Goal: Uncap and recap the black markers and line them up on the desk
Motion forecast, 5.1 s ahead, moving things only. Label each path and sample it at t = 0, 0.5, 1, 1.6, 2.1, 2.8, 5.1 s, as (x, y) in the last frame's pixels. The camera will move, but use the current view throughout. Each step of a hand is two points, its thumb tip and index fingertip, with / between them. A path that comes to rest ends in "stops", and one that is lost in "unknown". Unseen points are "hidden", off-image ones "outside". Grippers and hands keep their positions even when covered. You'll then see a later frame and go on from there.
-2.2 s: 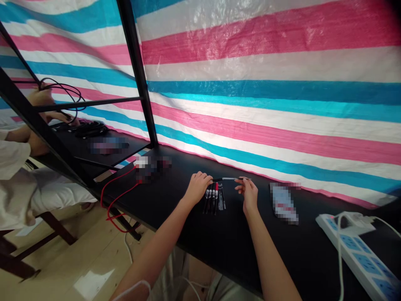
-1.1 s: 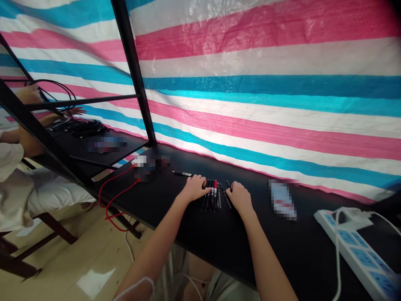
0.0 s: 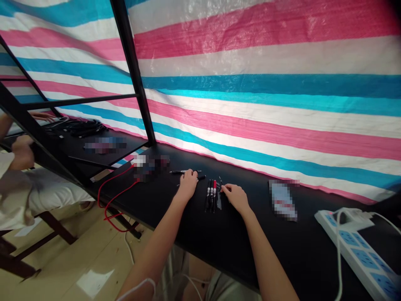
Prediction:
black marker pen: (197, 179) (207, 179) (208, 179) (210, 181) (210, 180) (191, 176) (185, 171)
thin pen refill: (222, 185) (235, 178) (234, 176) (234, 179) (229, 178) hidden hidden
left hand: (197, 180)/(197, 178) (207, 180)/(208, 179) (209, 180)/(210, 180) (210, 182)/(211, 182) (210, 181)/(211, 180) (192, 176)/(193, 175) (209, 186)/(203, 185)
right hand: (223, 187)/(222, 193) (237, 175)/(231, 176) (236, 176)/(232, 175) (237, 178)/(233, 178) (228, 186)/(226, 180) (234, 196)/(229, 195) unknown

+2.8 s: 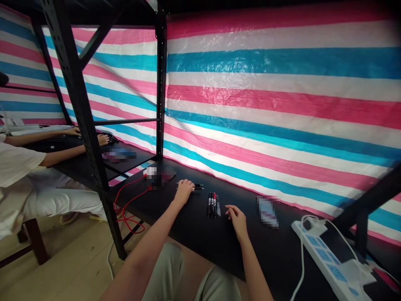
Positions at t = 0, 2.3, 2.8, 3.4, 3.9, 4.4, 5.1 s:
black marker pen: (209, 205) (209, 205) (209, 205) (204, 193) (206, 193) stops
thin pen refill: hidden hidden hidden (221, 208) (221, 208) (224, 208) (225, 193)
left hand: (194, 188)/(194, 188) (209, 198)/(203, 198) (211, 203)/(206, 201) (206, 195)/(205, 195) (208, 196)/(207, 196) stops

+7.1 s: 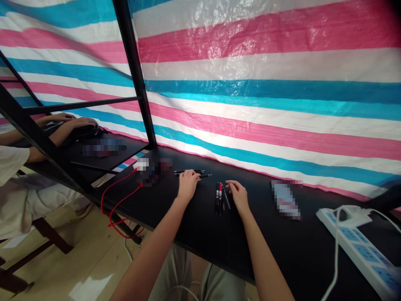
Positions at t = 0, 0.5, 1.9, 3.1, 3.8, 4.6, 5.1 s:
black marker pen: (217, 198) (217, 198) (210, 185) (211, 185) (195, 178) (193, 176) (189, 178)
thin pen refill: (227, 198) (226, 192) (231, 189) (234, 180) hidden hidden hidden
left hand: (200, 178)/(201, 176) (193, 175)/(195, 173) (212, 187)/(211, 185) (213, 186)/(213, 185) (194, 180)/(195, 179) (194, 177)/(192, 174) (216, 187)/(208, 190)
right hand: (232, 183)/(226, 182) (226, 188)/(224, 186) (238, 181)/(236, 183) (243, 178)/(242, 177) (227, 183)/(224, 179) (225, 190)/(227, 192) (228, 193)/(229, 192)

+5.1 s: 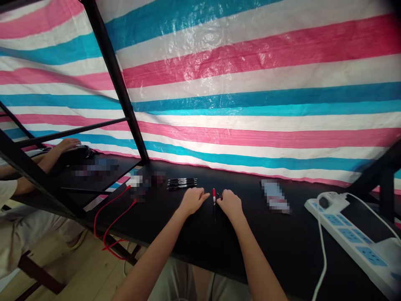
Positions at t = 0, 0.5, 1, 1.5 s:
red marker pen: (214, 202) (215, 202) (210, 199) (204, 193)
thin pen refill: (220, 198) (219, 195) (230, 187) (229, 186)
left hand: (209, 193)/(202, 198) (215, 200)/(206, 201) (208, 199)/(206, 200) (203, 194)/(202, 195)
right hand: (222, 198)/(223, 197) (219, 195)/(220, 198) (233, 186)/(229, 186) (235, 184)/(231, 184)

